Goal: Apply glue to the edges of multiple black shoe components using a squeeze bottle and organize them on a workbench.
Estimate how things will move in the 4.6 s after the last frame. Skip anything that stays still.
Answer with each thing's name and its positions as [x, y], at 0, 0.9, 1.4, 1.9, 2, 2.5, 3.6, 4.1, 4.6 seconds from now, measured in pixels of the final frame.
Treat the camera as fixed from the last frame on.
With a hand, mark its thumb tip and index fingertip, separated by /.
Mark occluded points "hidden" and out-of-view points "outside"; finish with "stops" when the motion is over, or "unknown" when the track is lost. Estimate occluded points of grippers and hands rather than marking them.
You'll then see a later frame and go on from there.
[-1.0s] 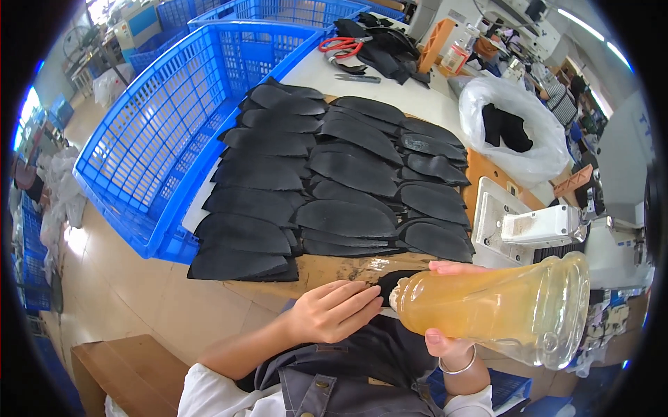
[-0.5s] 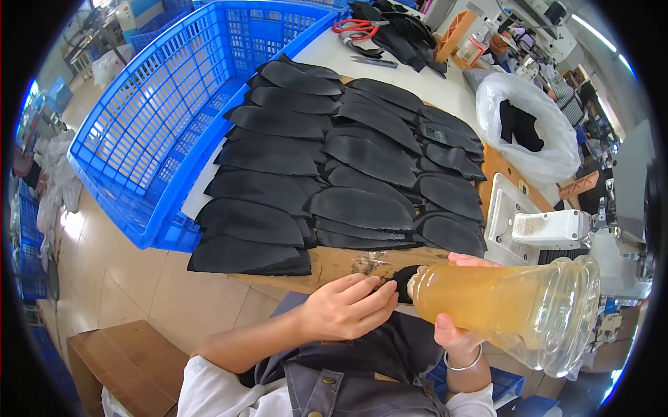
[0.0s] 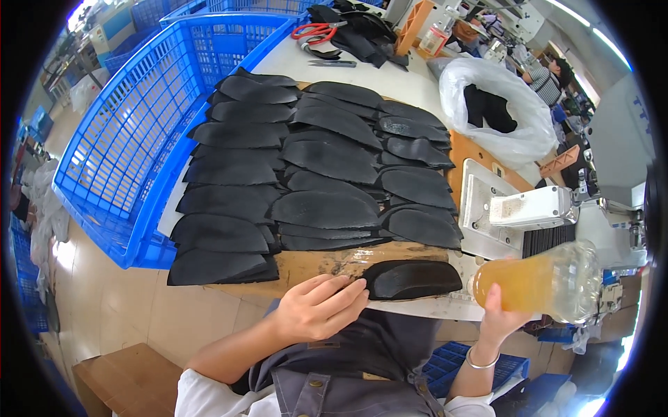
clear squeeze bottle of amber glue: [534, 285] [527, 289] [519, 289] [514, 286] [514, 284] [514, 284] [509, 283] [512, 283] [495, 288]
curved black shoe piece: [413, 279] [413, 279] [413, 279] [366, 277] [363, 277] [370, 276] [254, 113] [248, 109] [248, 109]
left hand: [355, 301]/[364, 295] [381, 301]/[380, 281] [432, 308]/[449, 268] [443, 294]/[445, 285] [441, 295]/[448, 283] [443, 283]/[447, 270] [257, 110]/[250, 108] [273, 115]/[259, 105] [358, 303]/[364, 293]
right hand: [489, 286]/[526, 262] [538, 299]/[529, 273] [526, 301]/[510, 271] [521, 297]/[509, 270] [521, 295]/[510, 268] [521, 293]/[510, 267] [519, 292]/[505, 269] [523, 294]/[508, 268] [429, 328]/[463, 245]

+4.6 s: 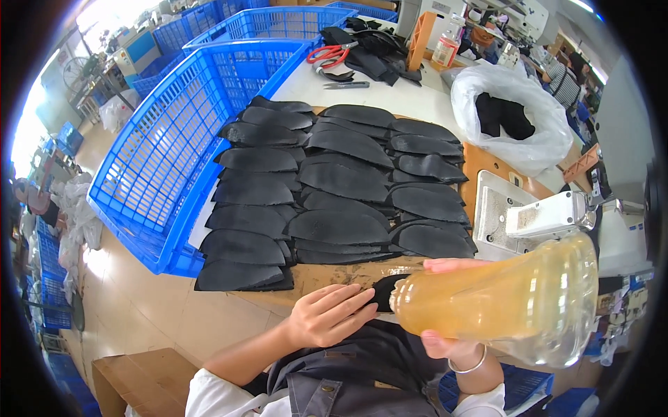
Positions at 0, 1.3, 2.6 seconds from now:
clear squeeze bottle of amber glue: [493, 301] [508, 288] [548, 304]
left hand: [367, 313]/[372, 304] [363, 312]/[372, 306] [399, 322]/[403, 293]
right hand: [422, 339]/[461, 258] [438, 297]/[480, 249] [553, 309]/[548, 284]

